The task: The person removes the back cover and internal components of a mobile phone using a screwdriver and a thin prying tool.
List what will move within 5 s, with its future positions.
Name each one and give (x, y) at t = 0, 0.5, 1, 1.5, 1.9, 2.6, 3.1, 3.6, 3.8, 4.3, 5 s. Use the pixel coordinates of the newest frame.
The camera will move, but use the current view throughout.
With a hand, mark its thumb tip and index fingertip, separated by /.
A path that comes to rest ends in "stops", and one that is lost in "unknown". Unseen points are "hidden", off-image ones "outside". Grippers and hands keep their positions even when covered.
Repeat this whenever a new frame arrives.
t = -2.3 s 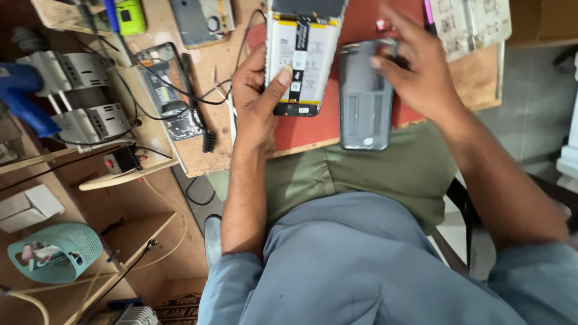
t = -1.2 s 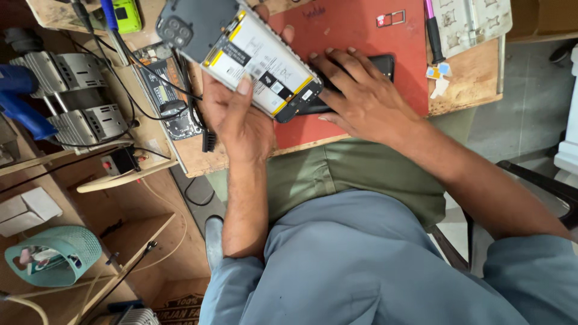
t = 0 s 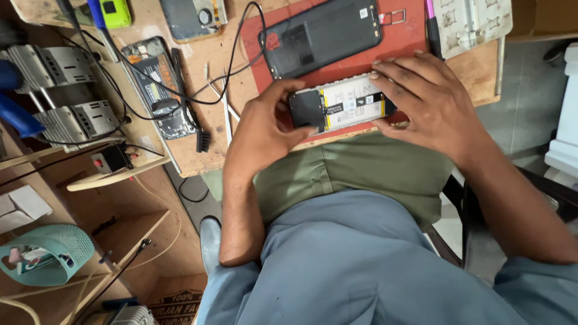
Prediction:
SIM tray with red card: (392, 17) (384, 18) (366, 25) (350, 31) stops
purple and black screwdriver: (433, 32) (433, 32) (433, 32) (433, 32) (433, 32) (433, 32) (454, 29) (440, 28) (435, 37) (308, 66) (293, 74)
left hand: (307, 135)/(300, 84) (305, 136)/(298, 84) (282, 88)/(278, 70) (280, 81)/(277, 74) (281, 80)/(277, 73) (280, 83)/(278, 75) (277, 90)/(279, 79) (290, 114)/(279, 101) (298, 134)/(289, 106) (295, 132)/(288, 102) (293, 130)/(291, 102)
right hand: (377, 119)/(376, 73) (398, 25)/(396, 13) (401, 16)/(398, 13) (369, 27)/(356, 20) (355, 132)/(341, 97) (432, 55)/(442, 31) (460, 43)/(469, 28) (440, 40)/(461, 13) (416, 55)/(495, 1) (321, 67)/(340, 25) (310, 76)/(291, 74)

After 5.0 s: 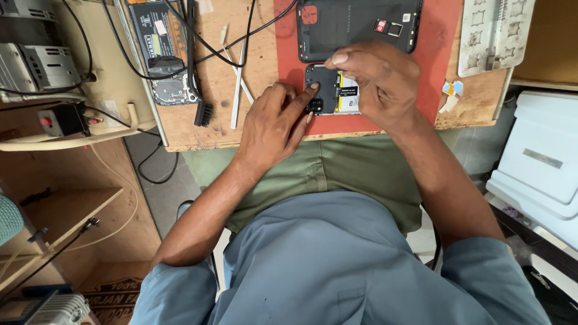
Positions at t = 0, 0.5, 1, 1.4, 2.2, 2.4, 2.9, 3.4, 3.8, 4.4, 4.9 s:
purple and black screwdriver: (366, 48) (359, 51) (348, 53) (345, 49) (340, 49) (340, 50) (358, 45) (351, 62) (337, 89) (341, 85) (348, 79)
left hand: (308, 116)/(314, 86) (306, 108)/(306, 68) (310, 76)/(317, 56) (308, 76)/(314, 53) (297, 67)/(307, 52) (298, 68)/(308, 52) (301, 69)/(311, 53) (304, 74)/(313, 56) stops
right hand: (352, 60)/(341, 52) (351, 52)/(364, 30) (348, 53)/(347, 35) (349, 50)/(352, 26) (338, 60)/(352, 26) (334, 57)/(348, 24) (358, 50)/(377, 11) (353, 69)/(367, 32) (325, 99)/(348, 84) (351, 75)/(348, 68) (341, 77)/(347, 63)

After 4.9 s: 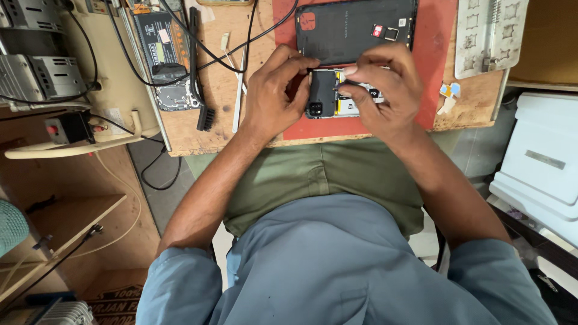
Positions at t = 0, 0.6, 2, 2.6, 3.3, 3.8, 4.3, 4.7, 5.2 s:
right hand: (341, 81)/(347, 68) (345, 80)/(341, 70) (336, 91)/(334, 71) (349, 90)/(347, 68) (338, 112)/(328, 104) (354, 94)/(339, 89) (344, 94)/(339, 85) (348, 105)/(339, 100) (343, 103)/(332, 94)

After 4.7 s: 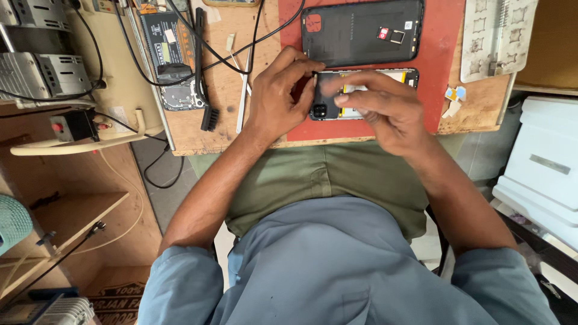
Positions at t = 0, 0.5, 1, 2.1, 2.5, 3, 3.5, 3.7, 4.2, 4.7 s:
purple and black screwdriver: hidden hidden (375, 95) (343, 120) (337, 130) hidden hidden hidden hidden hidden
right hand: (353, 107)/(344, 101) (348, 104)/(337, 95) (370, 99)/(382, 71) (335, 132)/(332, 126) (340, 131)/(321, 140) (340, 114)/(340, 106) (350, 114)/(344, 108) (348, 112)/(343, 105) (342, 117)/(343, 101) (350, 116)/(340, 108)

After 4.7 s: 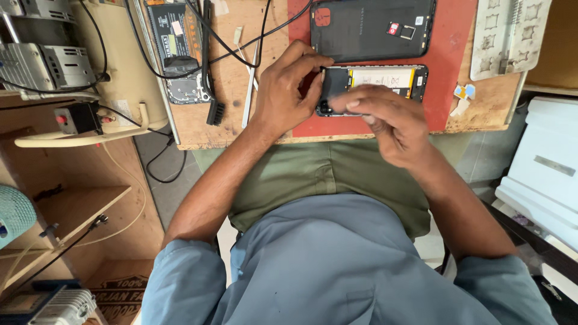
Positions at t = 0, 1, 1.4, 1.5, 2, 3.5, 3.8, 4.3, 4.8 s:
purple and black screwdriver: hidden hidden (362, 104) (368, 99) (355, 59) (341, 77) (343, 77) (346, 76) (341, 81)
left hand: (318, 76)/(327, 62) (315, 73)/(323, 61) (309, 73)/(316, 61) (309, 73)/(316, 62) (305, 70)/(314, 59) (309, 72)/(316, 61) stops
right hand: (361, 115)/(352, 106) (355, 111)/(353, 100) (365, 104)/(363, 86) (369, 100)/(371, 79) (350, 64)/(362, 30) (336, 87)/(337, 60) (338, 86)/(336, 64) (343, 75)/(341, 55) (337, 87)/(336, 65)

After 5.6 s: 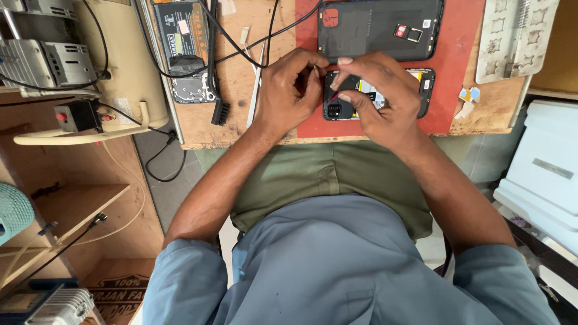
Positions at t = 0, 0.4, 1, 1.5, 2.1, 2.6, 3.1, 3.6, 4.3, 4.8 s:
purple and black screwdriver: (347, 87) (341, 94) (340, 95) (343, 91) (340, 97) hidden hidden hidden hidden hidden
right hand: (339, 89)/(343, 61) (335, 97)/(335, 78) (332, 99)/(336, 80) (332, 98)/(340, 74) (326, 108)/(339, 81) (343, 97)/(327, 95) (340, 104)/(329, 97) (348, 98)/(326, 99) (335, 108)/(330, 94) (340, 94)/(330, 83)

